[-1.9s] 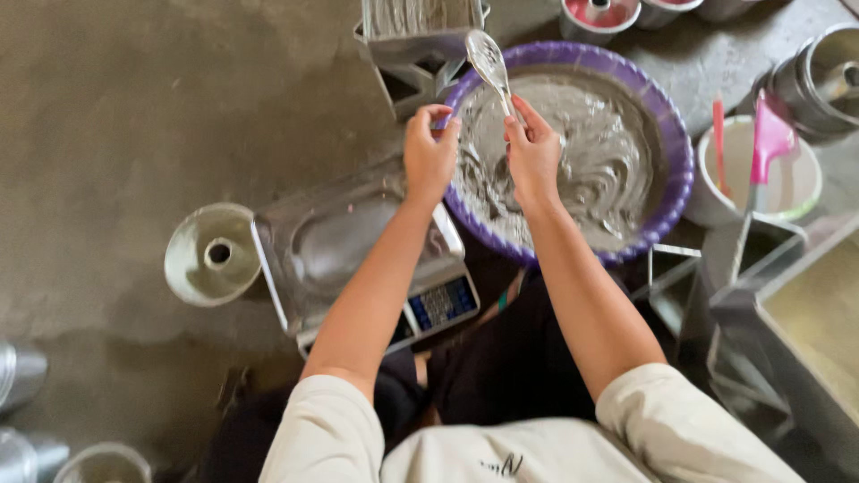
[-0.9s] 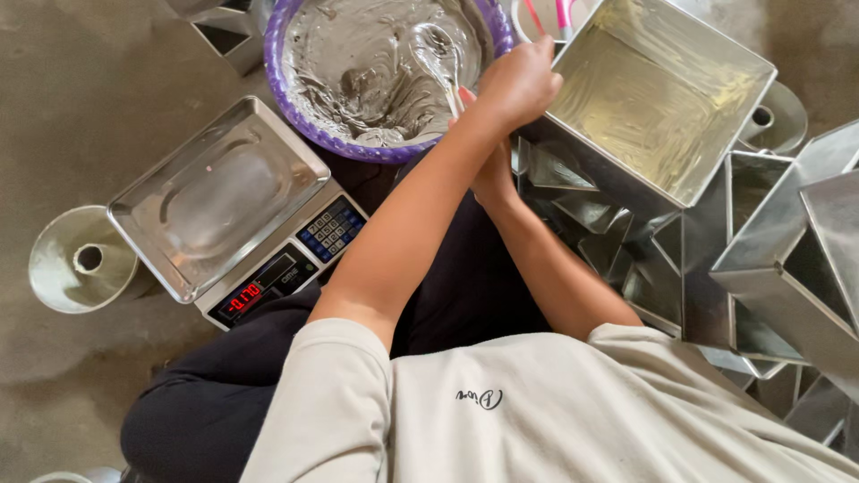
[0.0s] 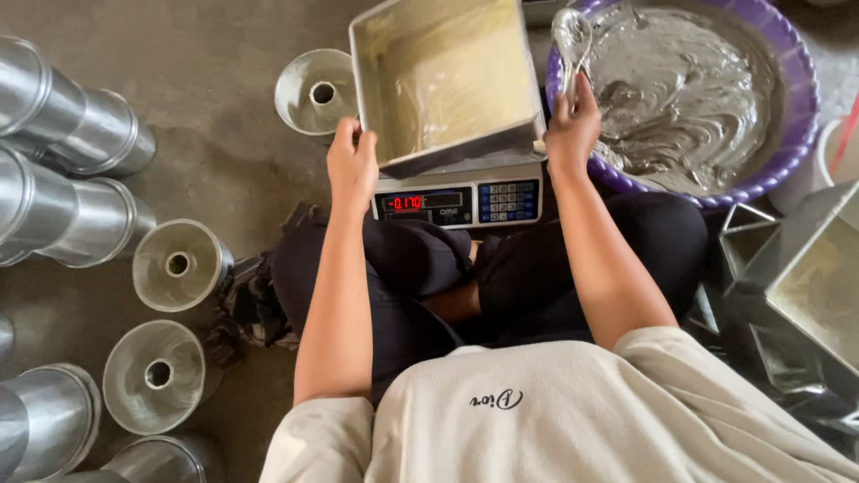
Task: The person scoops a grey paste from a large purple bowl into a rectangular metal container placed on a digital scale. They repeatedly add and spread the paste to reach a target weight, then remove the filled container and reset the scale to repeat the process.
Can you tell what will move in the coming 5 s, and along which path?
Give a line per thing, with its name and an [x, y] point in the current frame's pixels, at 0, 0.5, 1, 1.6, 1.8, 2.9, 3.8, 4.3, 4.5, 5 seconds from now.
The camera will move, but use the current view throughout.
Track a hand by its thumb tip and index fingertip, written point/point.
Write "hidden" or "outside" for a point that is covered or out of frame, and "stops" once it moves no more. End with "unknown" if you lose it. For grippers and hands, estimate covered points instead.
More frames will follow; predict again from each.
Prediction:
white plastic spoon: [570, 60] [567, 61] [560, 80] [582, 89] [578, 83] [612, 128] [545, 18] [502, 48] [629, 25] [629, 141]
left hand: [369, 135]/[363, 137] [399, 118]/[393, 121] [451, 164]/[438, 147] [508, 223]/[516, 215] [513, 219]/[519, 211] [463, 160]/[467, 157] [456, 172]/[460, 169] [451, 177]/[453, 168] [457, 177]/[460, 168] [467, 177]/[473, 172]
right hand: [561, 101]/[581, 81] [555, 107]/[573, 83] [557, 111]/[571, 85] [575, 111]/[591, 86] [583, 106]/[589, 88] [630, 130]/[634, 132] [563, 65]/[567, 30] [516, 79]/[513, 74] [633, 54]/[634, 39] [652, 142]/[668, 149]

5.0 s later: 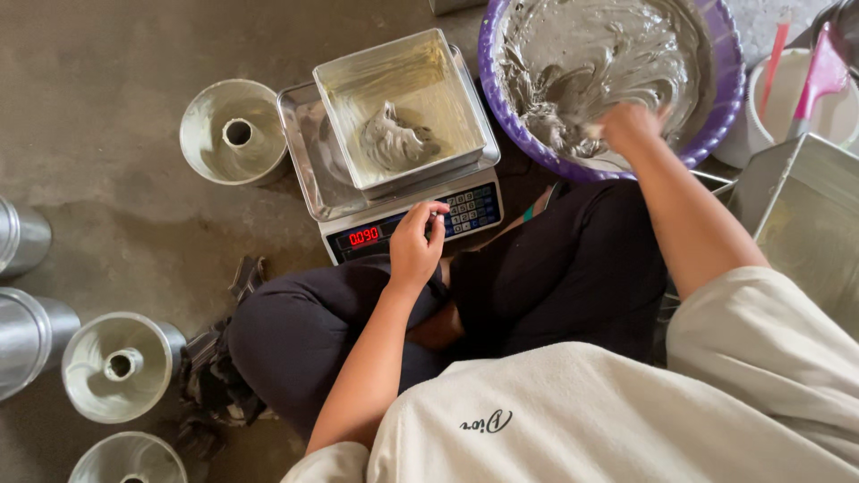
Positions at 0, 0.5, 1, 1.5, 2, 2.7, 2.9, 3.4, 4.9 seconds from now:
white plastic spoon: [580, 131] [559, 77] [427, 119] [576, 93] [569, 137] [486, 56] [419, 122] [571, 73] [582, 26]
left hand: [439, 217]/[443, 210] [435, 217]/[439, 210] [433, 227]/[437, 220] [440, 219]/[444, 212] [439, 217]/[444, 210] [433, 224]/[437, 217] [426, 219]/[432, 211] [425, 205]/[429, 198] [430, 215]/[434, 210]
right hand: [602, 129]/[618, 133] [560, 89]/[552, 86] [465, 137]/[448, 120] [594, 101]/[584, 93] [581, 140]/[583, 144] [502, 97]/[498, 70] [451, 140]/[440, 124] [579, 96]/[575, 88] [583, 61]/[589, 33]

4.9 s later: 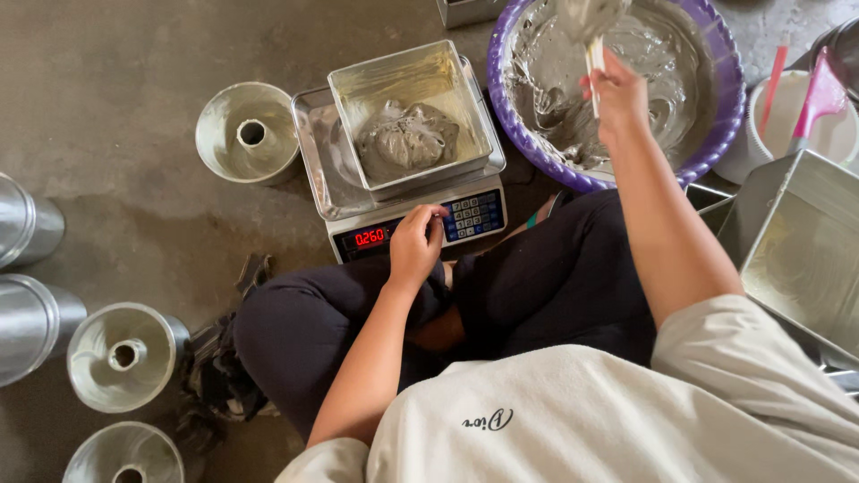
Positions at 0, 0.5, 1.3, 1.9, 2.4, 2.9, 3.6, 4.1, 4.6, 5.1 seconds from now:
white plastic spoon: [593, 40] [438, 100] [587, 136] [554, 140] [504, 157] [427, 206] [432, 202] stops
left hand: [439, 217]/[443, 213] [436, 222]/[442, 215] [433, 222]/[436, 219] [416, 229]/[416, 220] [412, 224]/[409, 212] [413, 234]/[406, 220] stops
right hand: [594, 74]/[600, 47] [452, 115]/[450, 95] [606, 149]/[606, 143] [549, 146]/[545, 147] [500, 171]/[500, 152] [435, 237]/[430, 224] [439, 233]/[435, 216] stops

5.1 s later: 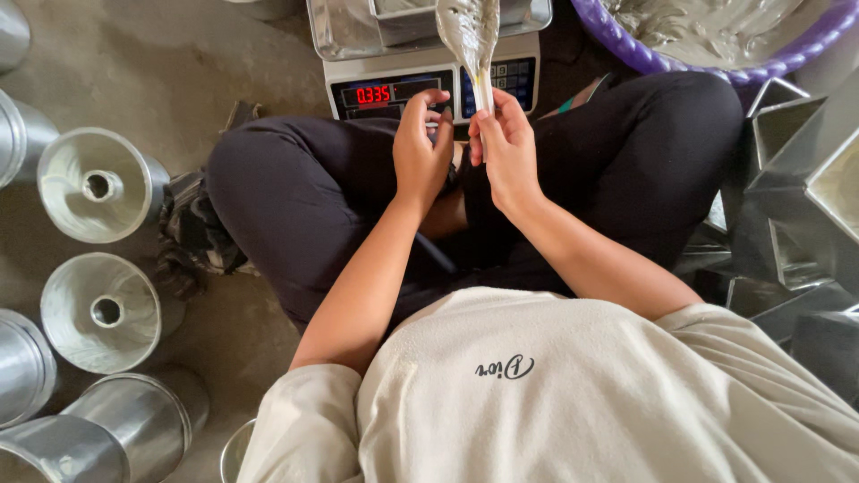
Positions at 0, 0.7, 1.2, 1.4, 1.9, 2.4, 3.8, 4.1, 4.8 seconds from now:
white plastic spoon: [479, 70] [477, 70] [477, 72] [476, 71] [475, 71] [504, 59] [666, 12] outside outside
left hand: [449, 113]/[443, 94] [449, 117]/[442, 96] [449, 117]/[442, 97] [449, 120]/[442, 97] [448, 119]/[443, 98] [471, 114]/[466, 93] [622, 41]/[623, 22] [554, 33]/[551, 10] [472, 95]/[464, 75]
right hand: [480, 110]/[478, 90] [478, 112]/[475, 94] [479, 112]/[475, 95] [479, 111]/[475, 94] [477, 111]/[474, 94] [504, 99]/[500, 83] outside/[680, 2] outside [511, 9]/outside

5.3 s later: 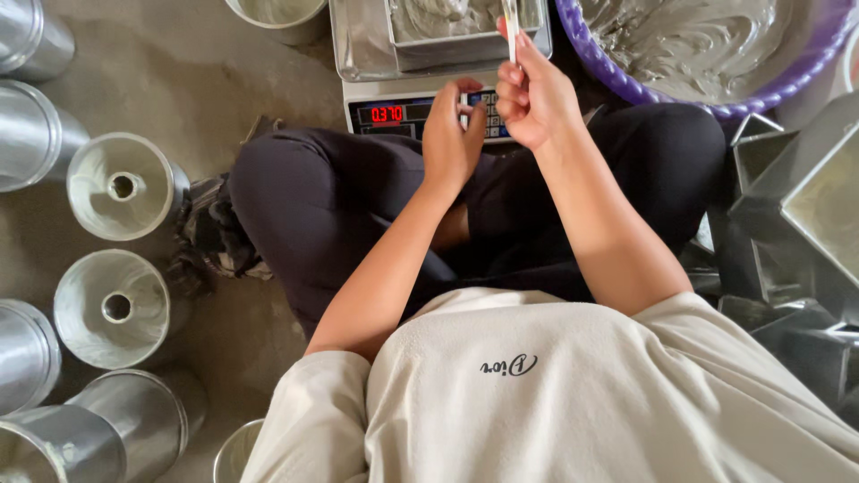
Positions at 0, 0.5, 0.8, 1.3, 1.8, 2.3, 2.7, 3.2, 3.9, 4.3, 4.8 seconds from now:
white plastic spoon: [510, 16] outside outside outside [605, 15] [620, 31] outside outside outside outside [492, 9]
left hand: [481, 104]/[475, 86] [469, 51]/[457, 28] [464, 74]/[458, 56] [530, 92]/[526, 75] [641, 88]/[640, 75] [617, 82]/[618, 70] [519, 64]/[515, 49] [453, 96]/[447, 82] [487, 119]/[483, 104] [427, 116]/[422, 102] [464, 93]/[458, 78]
right hand: [520, 44]/[504, 25] outside outside [674, 11]/[675, 22] unknown

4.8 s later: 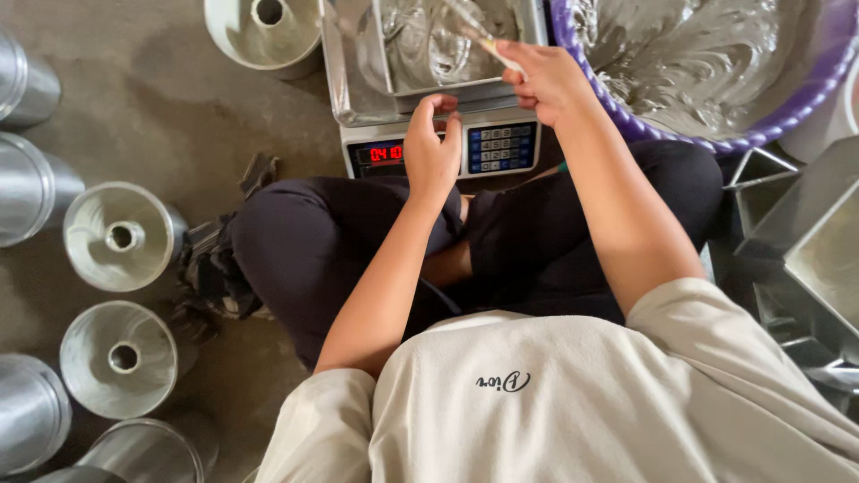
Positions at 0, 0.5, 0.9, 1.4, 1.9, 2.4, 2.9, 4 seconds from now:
white plastic spoon: [481, 36] [696, 53] [654, 57] [532, 20] [606, 29] outside [449, 52] [530, 47]
left hand: [458, 114]/[452, 100] [599, 97]/[597, 84] [579, 104]/[576, 93] [481, 114]/[478, 101] [500, 111]/[497, 98] [485, 116]/[483, 103] [366, 108]/[362, 97] [366, 114]/[366, 105]
right hand: [504, 43]/[496, 50] [691, 48]/[697, 56] [659, 70]/[671, 68] [556, 35]/[562, 12] [631, 35]/[622, 25] [569, 26]/[572, 14] [472, 57]/[470, 48] [550, 42]/[547, 35]

